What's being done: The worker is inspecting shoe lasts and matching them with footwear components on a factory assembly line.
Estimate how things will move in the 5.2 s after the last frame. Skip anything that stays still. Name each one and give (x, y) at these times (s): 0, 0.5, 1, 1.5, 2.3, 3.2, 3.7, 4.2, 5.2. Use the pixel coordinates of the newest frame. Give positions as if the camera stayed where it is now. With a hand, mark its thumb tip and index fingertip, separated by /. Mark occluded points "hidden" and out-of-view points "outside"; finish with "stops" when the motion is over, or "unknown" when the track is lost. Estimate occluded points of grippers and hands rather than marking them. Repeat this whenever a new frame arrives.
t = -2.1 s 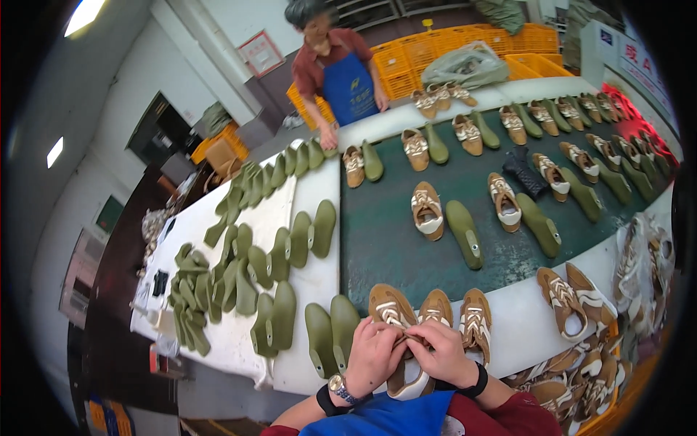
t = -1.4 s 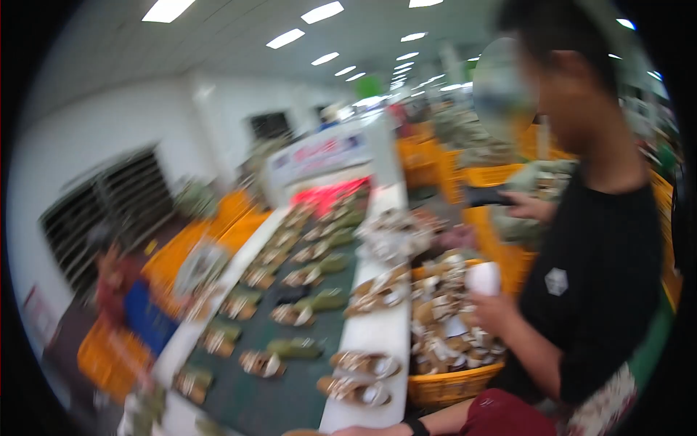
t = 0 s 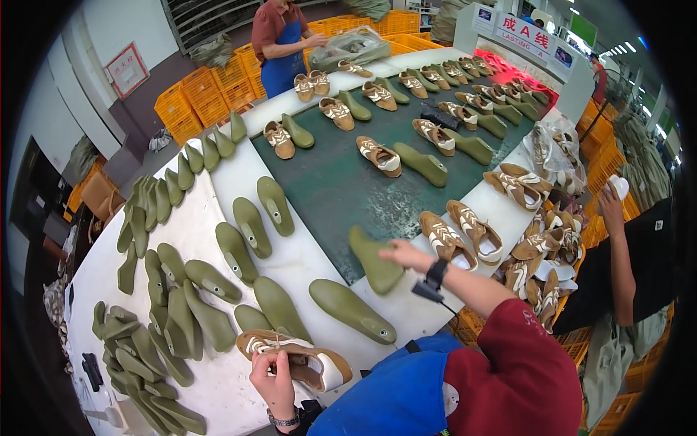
tan sneaker with white stripes: (296, 359) (297, 318) (315, 321) (347, 319) (344, 293) (331, 180) (353, 169) stops
green shoe last: (374, 259) (365, 196) (377, 192) stops
left hand: (282, 354)/(282, 364) (286, 324)/(285, 332) (320, 312)/(312, 314) (332, 314)/(325, 306) (294, 333)/(293, 328) (376, 343)/(363, 323) (369, 331)/(360, 321) (358, 317)/(353, 313) (565, 267)/(557, 225)
right hand: (380, 255)/(382, 248) (376, 208)/(371, 196) (358, 356)/(341, 336) (378, 358)/(383, 343) (363, 320)/(367, 304) (335, 196)/(337, 189) (343, 244)/(333, 237) (339, 344)/(330, 333) (470, 239)/(469, 226)

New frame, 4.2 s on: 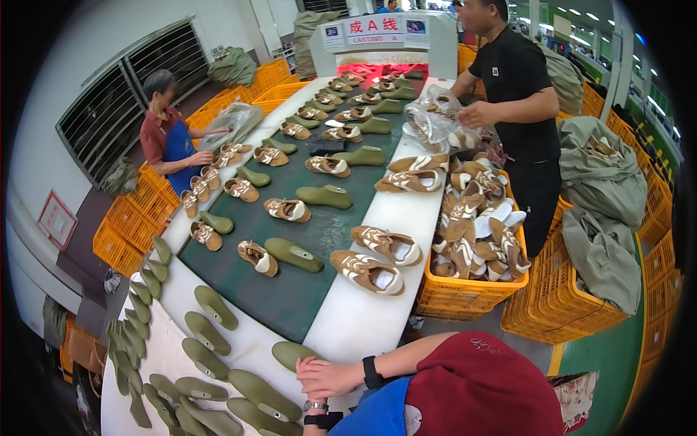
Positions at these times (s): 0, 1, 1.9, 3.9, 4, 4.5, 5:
tan sneaker with white stripes: (409, 182) (409, 182) (409, 182) (312, 255) (312, 255) (329, 273) (325, 260)
left hand: (328, 366)/(323, 365) (419, 258)/(403, 218) (375, 227)/(473, 217) (316, 258)/(310, 249) (315, 258)/(310, 249) (296, 264)/(295, 262) (323, 268)/(327, 254)
right hand: (317, 396)/(305, 390) (389, 250)/(383, 239) (390, 251)/(386, 244) (336, 239)/(321, 232) (336, 238)/(321, 231) (350, 268)/(344, 273) (342, 241)/(343, 232)

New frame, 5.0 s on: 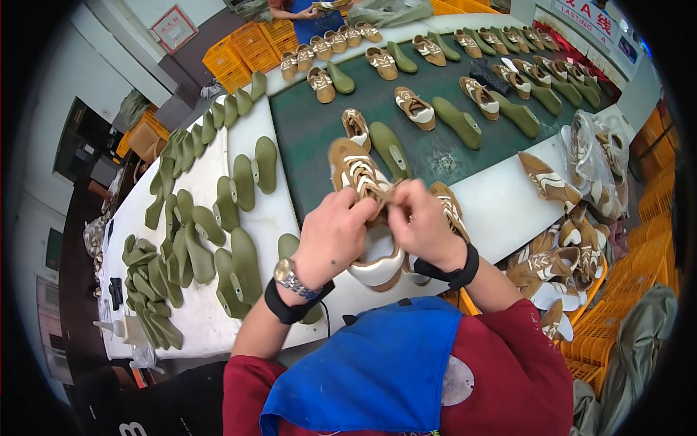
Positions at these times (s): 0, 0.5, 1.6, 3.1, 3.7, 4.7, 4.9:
tan sneaker with white stripes: (365, 207) (359, 223) (254, 302) (271, 162) (283, 148) stops
green shoe last: (292, 262) (292, 262) (295, 262) (315, 177) stops
green shoe last: (246, 267) (246, 267) (246, 267) (246, 267) (246, 267) (295, 242) (296, 239)
green shoe last: (230, 284) (230, 284) (230, 284) (230, 284) (232, 281) (280, 268) (280, 268)
green shoe last: (199, 253) (199, 253) (199, 253) (199, 253) (199, 253) (191, 248) (213, 272)
left hand: (349, 217)/(364, 206) (344, 231)/(347, 202) (249, 307)/(235, 293) (246, 277)/(222, 266) (244, 286)/(233, 280) (225, 266)/(200, 254) (232, 277)/(235, 273)
right hand: (393, 204)/(399, 198) (367, 221)/(368, 202) (315, 297)/(314, 285) (289, 181)/(292, 170) (293, 197)/(286, 186) (300, 287)/(305, 257) (302, 286)/(307, 257)

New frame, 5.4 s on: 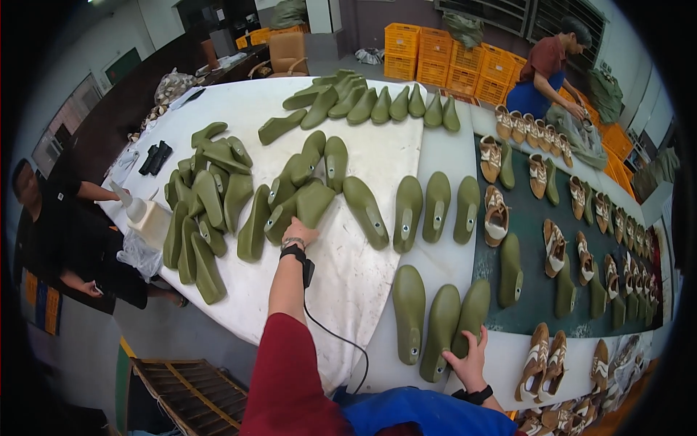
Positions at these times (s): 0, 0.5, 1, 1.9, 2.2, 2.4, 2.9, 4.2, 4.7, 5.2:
green shoe last: (472, 315) (471, 312) (473, 314) (476, 313) (477, 311) (476, 312) (477, 310) (473, 351) (484, 344) (484, 344)
green shoe last: (313, 205) (360, 310) (392, 323) stops
green shoe last: (281, 219) (281, 219) (297, 206) (362, 305) stops
green shoe last: (254, 223) (254, 223) (254, 223) (260, 220) (292, 286) (325, 300) (332, 294) stops
left hand: (315, 231)/(296, 216) (346, 325)/(361, 295) (286, 220)/(282, 206) (266, 255)/(245, 235) (296, 329)/(279, 298) (335, 345)/(311, 310) (299, 231)/(278, 214) (392, 348)/(405, 323) (493, 388)/(511, 376) (457, 388)/(469, 368)
right hand: (443, 356)/(465, 334) (444, 353)/(465, 331) (446, 355)/(466, 333) (447, 356)/(467, 334) (450, 353)/(469, 331) (450, 351)/(468, 330) (448, 354)/(469, 332) (466, 363)/(474, 348) (523, 390)/(538, 377) (518, 396)/(530, 375)

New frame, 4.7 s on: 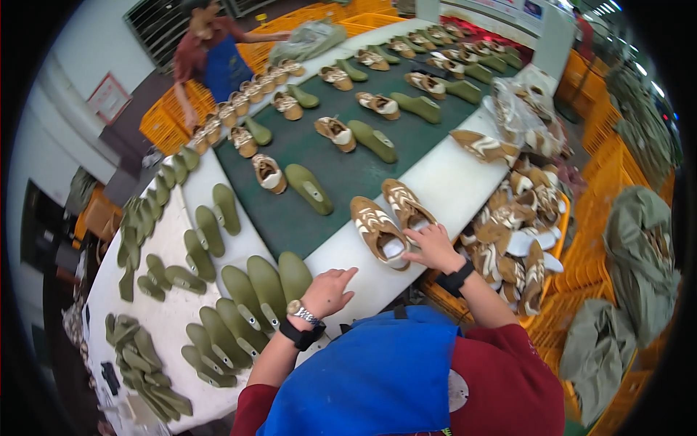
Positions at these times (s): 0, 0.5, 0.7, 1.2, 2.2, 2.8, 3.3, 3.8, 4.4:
tan sneaker with white stripes: hidden hidden hidden (505, 217) (377, 223) (377, 245) (368, 238) (366, 256) (375, 268)
left hand: (350, 294)/(353, 270) (330, 321)/(320, 300) (347, 316)/(340, 290) (397, 282)/(410, 255) (364, 252)/(352, 219) (342, 245)/(344, 238) (354, 268)/(372, 257) (351, 281)/(353, 249) (364, 266)/(368, 249)
right hand: (405, 256)/(405, 233) (413, 262)/(396, 240) (416, 239)/(408, 219) (521, 225)/(522, 220) (396, 259)/(396, 234) (388, 279)/(372, 277) (397, 262)/(401, 244) (372, 269)/(369, 253) (371, 266)/(365, 243)

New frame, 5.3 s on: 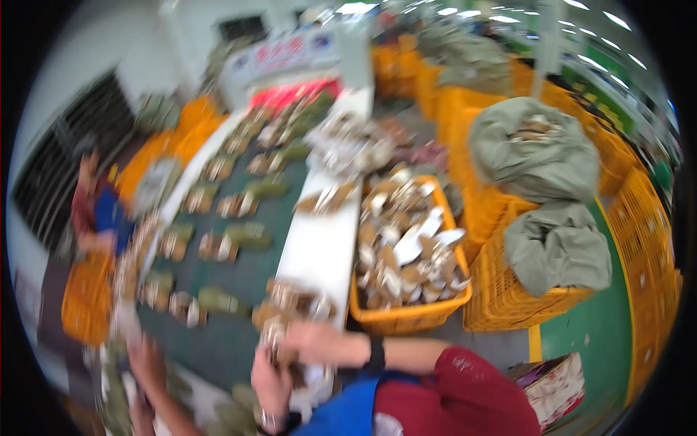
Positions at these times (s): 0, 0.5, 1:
tan sneaker with white stripes: (289, 351) (272, 349) (268, 369)
left hand: (283, 364)/(267, 350) (277, 365)/(280, 349) (285, 373)/(278, 371)
right hand: (297, 354)/(287, 349) (278, 341)/(258, 333) (309, 368)/(287, 356)

